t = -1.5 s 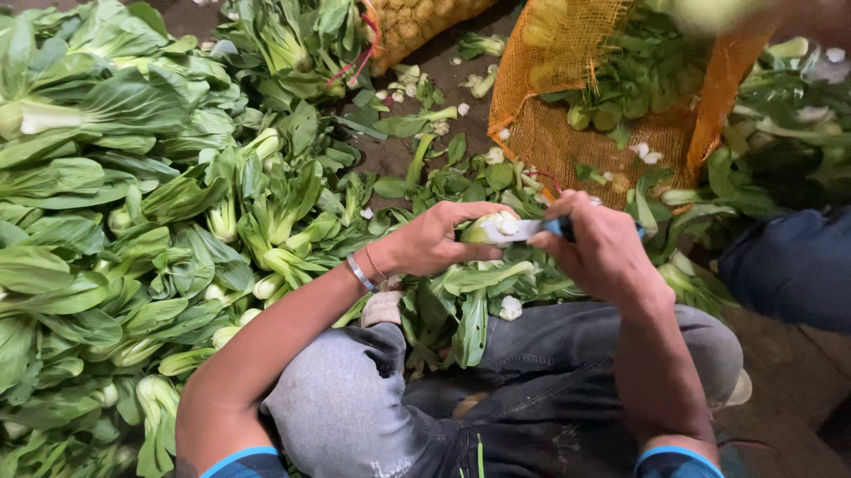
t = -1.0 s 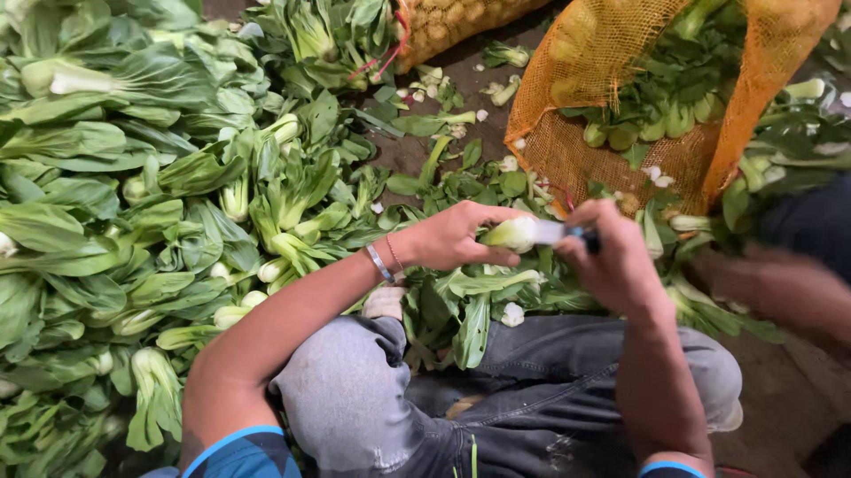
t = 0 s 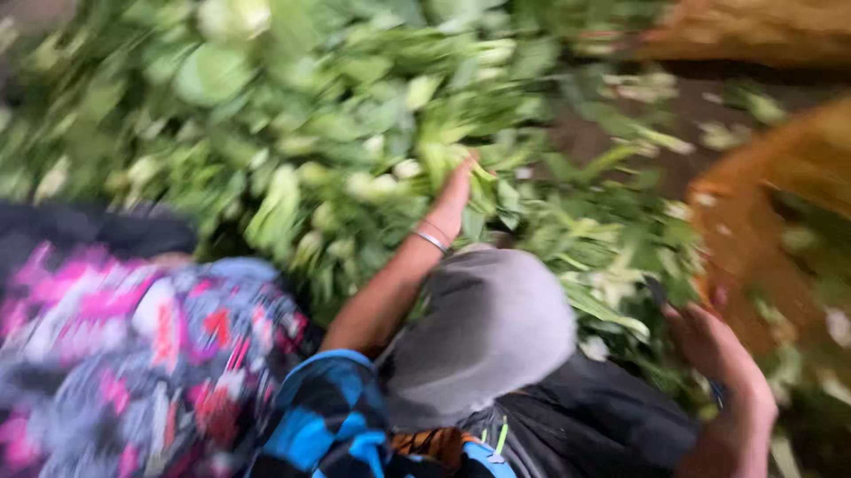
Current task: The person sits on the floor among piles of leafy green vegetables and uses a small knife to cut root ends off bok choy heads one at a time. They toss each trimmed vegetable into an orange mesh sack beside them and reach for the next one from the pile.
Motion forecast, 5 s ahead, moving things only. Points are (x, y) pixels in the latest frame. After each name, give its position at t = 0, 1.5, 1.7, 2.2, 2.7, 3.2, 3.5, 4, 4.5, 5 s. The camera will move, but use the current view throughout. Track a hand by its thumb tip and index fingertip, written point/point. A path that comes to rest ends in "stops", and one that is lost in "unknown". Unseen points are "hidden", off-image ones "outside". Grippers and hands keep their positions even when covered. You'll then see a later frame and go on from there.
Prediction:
small knife with blue handle: (675, 319) (835, 292) (835, 280) (846, 303) (845, 284) (795, 229) (597, 290) (665, 292) (701, 285) (675, 290)
large bok choy head: hidden hidden hidden outside outside (729, 208) (577, 182) (572, 150) (645, 222) (644, 247)
left hand: (473, 153)/(497, 169) (490, 321)/(526, 257) (470, 301)/(497, 266) (449, 311)/(475, 300) (484, 305)/(514, 284) (553, 232)/(564, 230) (525, 162)/(573, 182) (575, 88)/(591, 90) (638, 263)/(662, 182) (631, 287)/(667, 208)
right hand: (670, 318)/(675, 334) (812, 280)/outside (813, 269)/outside (840, 298)/(848, 297) (841, 281)/(842, 275) (769, 228)/(761, 232) (605, 300)/(590, 263) (649, 296)/(656, 276) (690, 292)/(722, 286) (657, 299)/(698, 292)

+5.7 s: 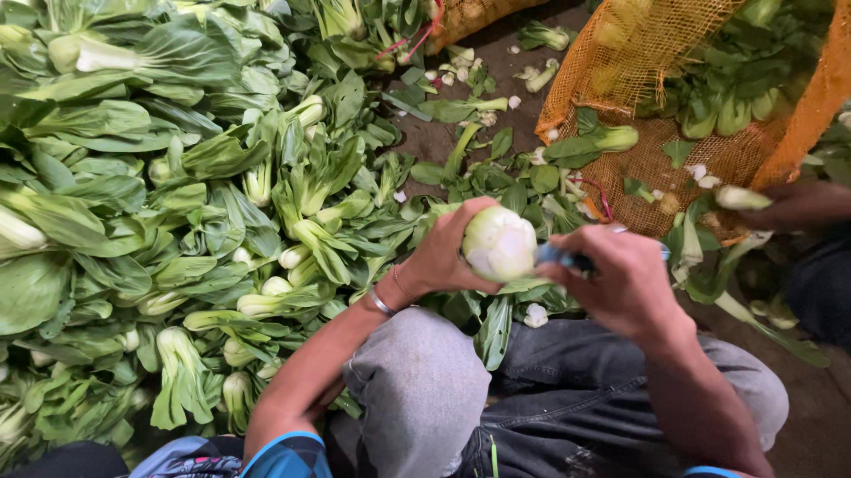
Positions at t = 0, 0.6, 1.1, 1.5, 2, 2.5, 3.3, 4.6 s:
small knife with blue handle: (552, 255) (562, 232) (580, 193) (570, 235) (559, 237) (565, 222) (563, 204) (614, 192)
large bok choy head: (499, 244) (503, 243) (505, 227) (503, 224) (495, 231) (514, 212) (435, 228) hidden
left hand: (505, 286)/(497, 205) (508, 284)/(510, 211) (520, 278)/(503, 198) (516, 276)/(489, 192) (507, 271)/(480, 204) (507, 248)/(483, 207) (431, 217)/(447, 219) (464, 276)/(467, 247)
right hand: (540, 272)/(563, 247) (554, 248)/(568, 228) (568, 212)/(578, 197) (522, 249)/(538, 207) (525, 266)/(534, 204) (525, 238)/(542, 196) (540, 215)/(536, 208) (566, 165)/(558, 149)

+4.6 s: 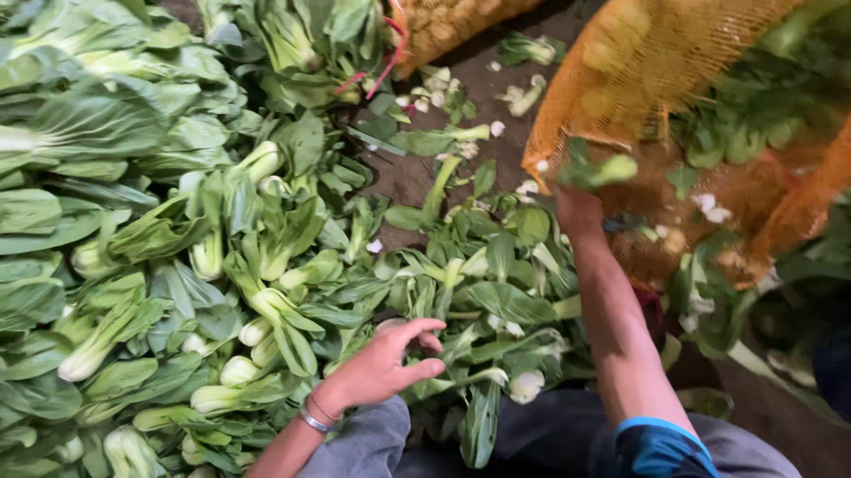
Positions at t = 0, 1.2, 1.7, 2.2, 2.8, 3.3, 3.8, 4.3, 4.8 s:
small knife with blue handle: (612, 224) (620, 347) (560, 381) (555, 379) (659, 289) (574, 361) (601, 332) (567, 328) (553, 355)
medium bok choy head: (596, 170) (457, 232) (499, 323) (504, 338) (505, 360) (510, 357) (507, 365) (503, 343) (476, 292)
left hand: (441, 367)/(443, 325) (481, 253)/(455, 182) (522, 370)/(515, 282) (521, 378)/(515, 295) (514, 410)/(517, 315) (513, 391)/(518, 326) (489, 362)/(525, 317) (513, 384)/(521, 323) (499, 329)/(489, 269)
right hand: (557, 194)/(547, 175) (610, 364)/(632, 325) (551, 399)/(575, 375) (549, 396)/(570, 375) (644, 296)/(666, 277) (527, 406)/(538, 326) (549, 378)/(544, 322) (516, 369)/(524, 310) (504, 389)/(537, 334)

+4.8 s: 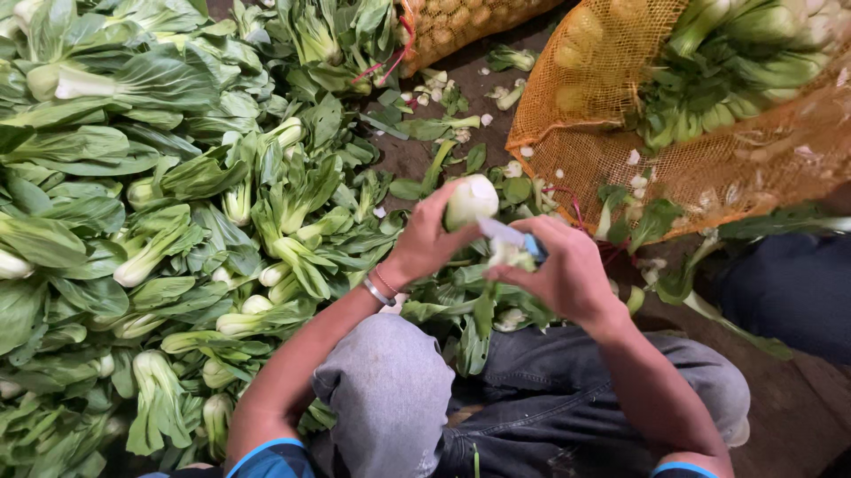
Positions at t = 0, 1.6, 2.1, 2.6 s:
small knife with blue handle: (528, 243) (551, 230) (546, 239) (648, 279)
medium bok choy head: (469, 204) (399, 231) hidden hidden
left hand: (488, 230)/(480, 191) (408, 224)/(413, 216) (60, 226)/(32, 174) (411, 197)/(401, 154)
right hand: (492, 272)/(516, 230) (549, 243)/(562, 240) (540, 251)/(551, 247) (600, 234)/(610, 226)

